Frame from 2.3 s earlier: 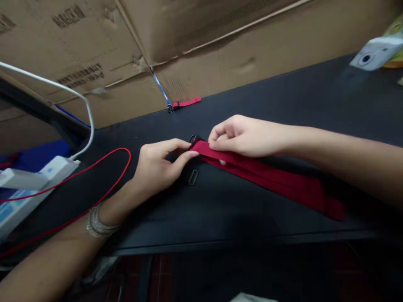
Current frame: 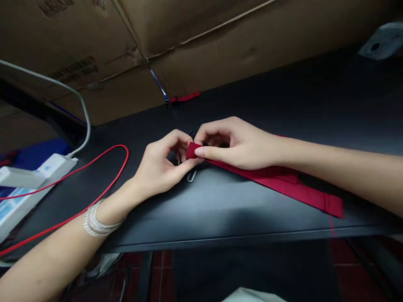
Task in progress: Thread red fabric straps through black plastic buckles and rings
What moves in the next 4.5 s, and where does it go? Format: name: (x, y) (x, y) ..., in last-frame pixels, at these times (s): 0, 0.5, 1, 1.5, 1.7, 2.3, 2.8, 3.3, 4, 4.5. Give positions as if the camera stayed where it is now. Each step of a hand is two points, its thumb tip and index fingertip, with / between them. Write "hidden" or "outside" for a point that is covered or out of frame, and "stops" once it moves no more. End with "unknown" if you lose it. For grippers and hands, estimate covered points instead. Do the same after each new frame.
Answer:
red fabric strap: (255, 171) (252, 171) (254, 171) (220, 148) (219, 148) (219, 144) (214, 153) (216, 152) (218, 154) (218, 142)
black plastic slider buckle: hidden hidden hidden (196, 154) (196, 154) (198, 151) (200, 149) (202, 147) (204, 152) (208, 142)
left hand: (202, 158)/(194, 151) (199, 159)/(203, 150) (202, 162)/(201, 148) (207, 164)/(203, 146) (208, 168)/(205, 148) (196, 154)/(204, 144) (198, 150)/(195, 147) (198, 148)/(195, 145) (195, 152)/(190, 162) (192, 151)/(187, 161)
right hand: (195, 153)/(197, 155) (196, 156)/(197, 161) (195, 154)/(200, 158) (202, 154)/(209, 158) (199, 155)/(208, 159) (197, 155)/(205, 144) (201, 160)/(200, 143) (203, 157)/(200, 144) (201, 163)/(207, 153) (204, 154)/(209, 143)

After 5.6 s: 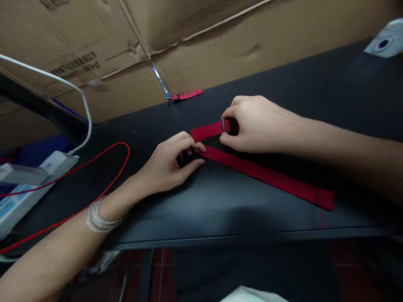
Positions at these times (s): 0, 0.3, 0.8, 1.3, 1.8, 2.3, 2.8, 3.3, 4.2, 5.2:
red fabric strap: (217, 128) (217, 131) (257, 128) stops
long plain red fabric strap: (264, 174) (264, 174) (269, 175) (276, 179) (277, 179) (276, 178) (276, 178) (286, 182) stops
black plastic ring: hidden hidden (202, 139) hidden hidden hidden hidden (206, 152) (204, 151) (199, 144)
left hand: (205, 161)/(204, 153) (201, 155)/(197, 138) (198, 154)/(199, 146) (198, 156)/(201, 150) (199, 156)/(201, 151) (199, 156)/(201, 152) (200, 157)/(198, 147) (193, 148)/(200, 144) (192, 148)/(199, 146) (189, 143)/(196, 142)
right hand: (223, 134)/(231, 132) (223, 136)/(233, 133) (209, 147)/(206, 135) (210, 157)/(204, 147) (210, 156)/(200, 145) (210, 156)/(203, 147) (210, 155)/(204, 147) (211, 154)/(211, 149) (208, 146)/(207, 148) (211, 148)/(204, 149)

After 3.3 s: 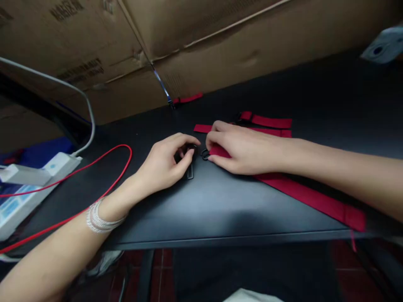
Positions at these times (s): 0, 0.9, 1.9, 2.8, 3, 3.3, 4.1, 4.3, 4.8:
black plastic ring: (206, 154) (205, 154) (203, 150) (204, 146) (206, 145) (205, 147) stops
right hand: (211, 156)/(211, 151) (208, 148)/(207, 151) (211, 151)/(204, 151) (209, 144)/(203, 144) (209, 144)/(202, 144) (207, 145)/(201, 144) (206, 148)/(207, 148) stops

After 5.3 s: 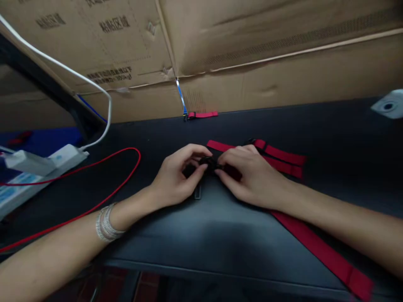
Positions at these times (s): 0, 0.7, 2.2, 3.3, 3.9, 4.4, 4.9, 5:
black plastic ring: (207, 161) (206, 158) (214, 165) (209, 158) (208, 163) (202, 160) (207, 168) (208, 171)
black plastic ring: (215, 168) (217, 171) (220, 172) (220, 166) (220, 171) (227, 169) (240, 145) (234, 154)
left hand: (207, 167)/(212, 156) (210, 164)/(208, 151) (215, 172)/(213, 165) (205, 160)/(199, 156) (205, 163)/(207, 162) (198, 159)/(206, 160) (205, 168)/(212, 165) (205, 170)/(213, 168)
right hand: (217, 171)/(219, 172) (218, 170)/(219, 173) (217, 162)/(219, 169) (220, 159)/(219, 162) (218, 162)/(213, 169) (224, 162)/(222, 168) (240, 139)/(236, 143) (234, 148)/(231, 153)

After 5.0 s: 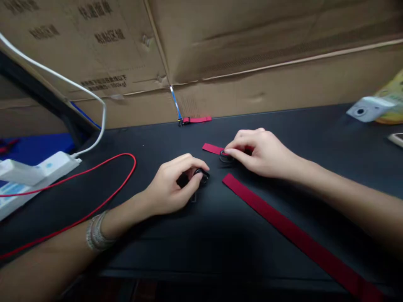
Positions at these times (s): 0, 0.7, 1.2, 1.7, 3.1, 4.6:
red fabric strap: (217, 150) (234, 153) (225, 156) (226, 158) (228, 166) (222, 169)
black plastic ring: (202, 174) (209, 171) stops
black plastic ring: (227, 157) (233, 152) hidden hidden hidden (214, 168)
left hand: (200, 174)/(208, 172) (201, 174)/(204, 167) (199, 162)/(202, 161) (198, 166)/(200, 166) (200, 168)/(201, 159) (200, 171)/(198, 166)
right hand: (227, 152)/(224, 156) (229, 153)/(227, 153) (223, 160)/(216, 148) (226, 160)/(216, 150) (219, 167)/(209, 163) (213, 176)/(211, 163)

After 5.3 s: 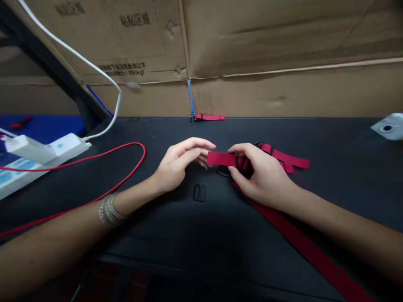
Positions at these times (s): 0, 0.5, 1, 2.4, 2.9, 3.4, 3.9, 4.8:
red fabric strap: (232, 159) (223, 165) (226, 159) (232, 175) (226, 167) (223, 173) (222, 170) (223, 178)
black plastic slider buckle: (244, 163) hidden hidden (233, 174) hidden hidden hidden hidden
black plastic ring: (237, 160) (236, 161) (235, 162) (225, 172) (220, 169) (215, 167) stops
left hand: (205, 149)/(215, 149) (215, 160)/(210, 173) (205, 149)/(199, 165) (224, 182)/(216, 183) (213, 162)/(205, 173) (217, 172)/(205, 179) (217, 179)/(201, 187) (214, 175)/(203, 183)
right hand: (232, 167)/(227, 156) (225, 172)/(220, 162) (228, 168)/(227, 158) (223, 181)/(216, 167) (227, 174)/(223, 163) (229, 177)/(216, 167) (226, 185)/(215, 173) (224, 184)/(217, 171)

